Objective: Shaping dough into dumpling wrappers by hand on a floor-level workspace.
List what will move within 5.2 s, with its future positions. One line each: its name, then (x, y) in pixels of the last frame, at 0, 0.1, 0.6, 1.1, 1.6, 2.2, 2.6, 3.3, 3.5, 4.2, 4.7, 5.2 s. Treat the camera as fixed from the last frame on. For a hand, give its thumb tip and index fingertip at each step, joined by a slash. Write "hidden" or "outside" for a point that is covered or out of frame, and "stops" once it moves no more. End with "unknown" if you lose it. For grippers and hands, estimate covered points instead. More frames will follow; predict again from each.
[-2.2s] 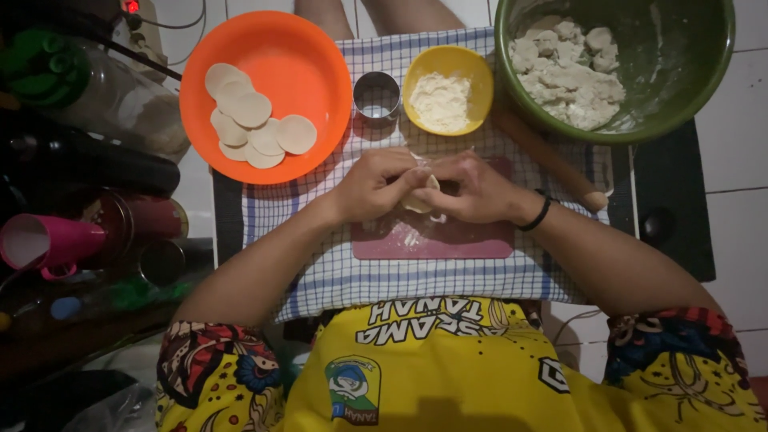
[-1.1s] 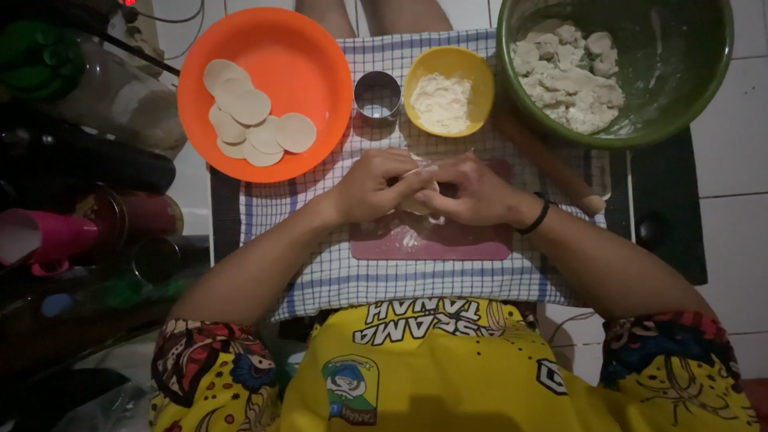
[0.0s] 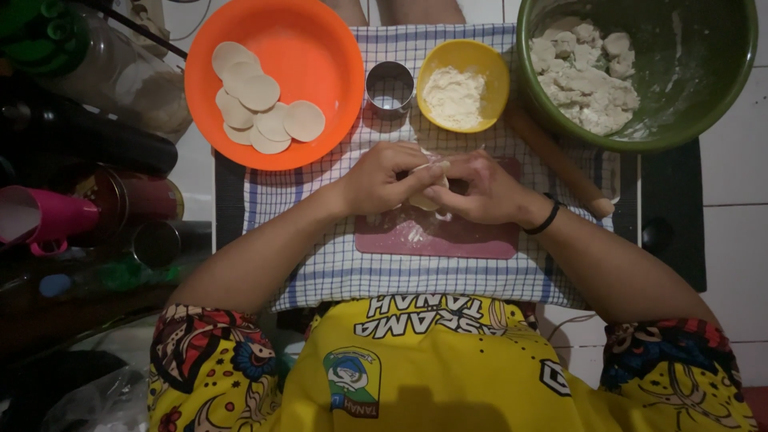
left hand: (441, 169)/(417, 193) (439, 169)/(416, 193) (439, 171)/(415, 193) (439, 171)/(412, 193) (440, 170)/(416, 192) (440, 170)/(414, 192) (441, 170)/(415, 194) (442, 168)/(414, 193) (443, 169)/(415, 192) (443, 169)/(416, 193) (439, 167)/(415, 192) (440, 168)/(427, 181)

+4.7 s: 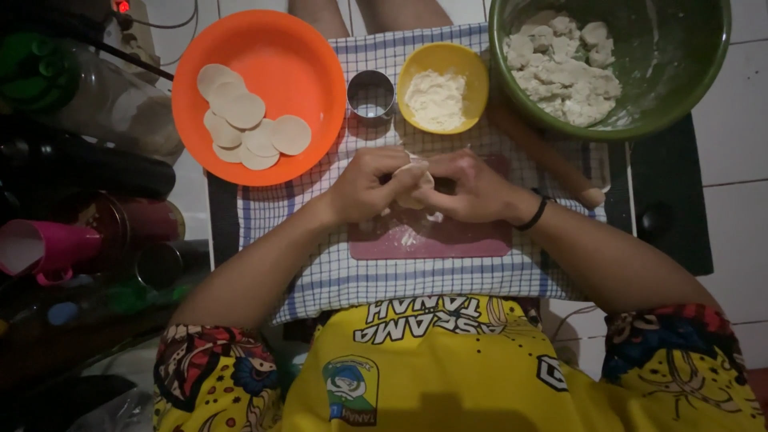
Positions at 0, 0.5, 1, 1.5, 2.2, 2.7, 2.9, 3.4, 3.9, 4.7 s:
flattened dough wrapper: (415, 188) (416, 192) (417, 181) (415, 189) (414, 175) (417, 179) (418, 176) (419, 169) (417, 180) (415, 171)
left hand: (422, 170)/(401, 196) (423, 171)/(413, 185) (418, 163)/(407, 186) (424, 176)/(407, 194) (411, 158)/(396, 193) (413, 160)/(395, 195) (413, 161)/(397, 191) (412, 155)/(395, 189) (417, 164)/(399, 191) (407, 155)/(394, 186)
right hand: (415, 194)/(421, 195) (412, 198)/(416, 198) (409, 194)/(423, 198) (420, 194)/(422, 197) (409, 195)/(431, 201) (421, 170)/(439, 188) (422, 170)/(439, 187) (422, 176)/(444, 197) (415, 195)/(436, 204) (420, 175)/(435, 194)

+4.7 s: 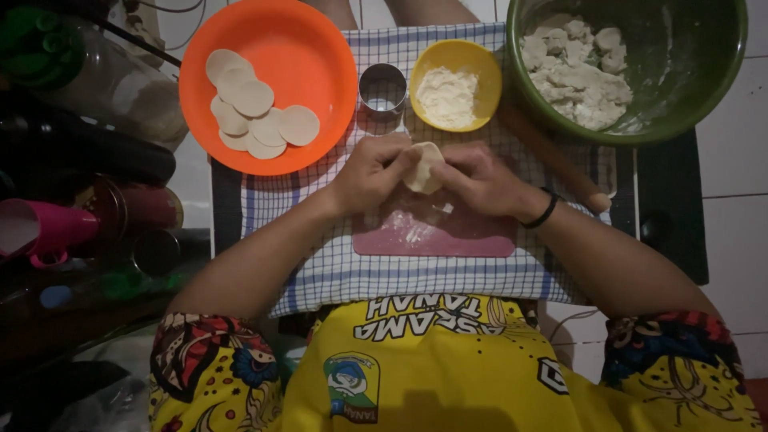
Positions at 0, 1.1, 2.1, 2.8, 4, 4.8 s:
flattened dough wrapper: (424, 167) (483, 101) (546, 81) (468, 110) (436, 140) (442, 136)
left hand: (417, 150)/(402, 182) (487, 79)/(478, 130) (549, 64)/(538, 106) (461, 113)/(458, 133) (442, 130)/(434, 158) (443, 128)/(439, 146)
right hand: (429, 172)/(442, 192) (500, 106)/(498, 106) (366, 229)/(328, 212) (385, 190)/(364, 164) (428, 156)/(432, 142) (431, 149)/(439, 140)

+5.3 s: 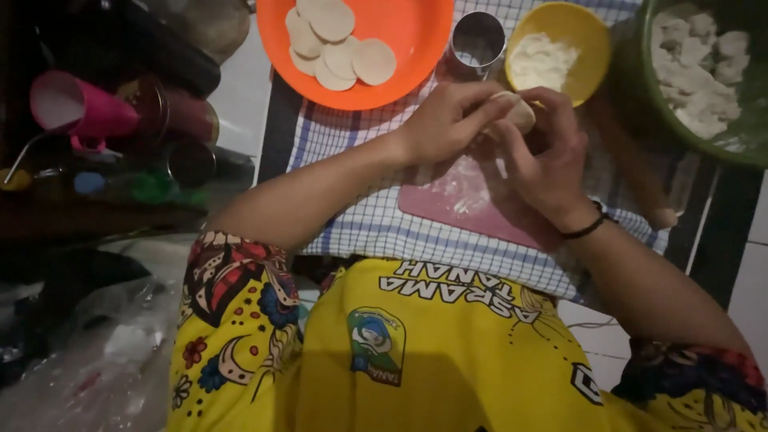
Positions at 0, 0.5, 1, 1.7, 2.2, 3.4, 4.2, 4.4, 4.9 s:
flattened dough wrapper: (515, 114) (509, 121) (513, 130) (501, 142) (433, 177) (412, 212) stops
left hand: (508, 104)/(512, 119) (510, 111)/(512, 118) (513, 120)/(512, 128) (497, 131)/(484, 154) (426, 162)/(426, 193) (409, 197)/(392, 226) (408, 199)/(389, 227) (408, 198)/(400, 222) (408, 200)/(403, 217)
right hand: (489, 123)/(517, 95) (386, 227)/(370, 191) (307, 246)/(290, 192) (440, 178)/(446, 170) (415, 199)/(429, 208) (401, 229)/(419, 239) stops

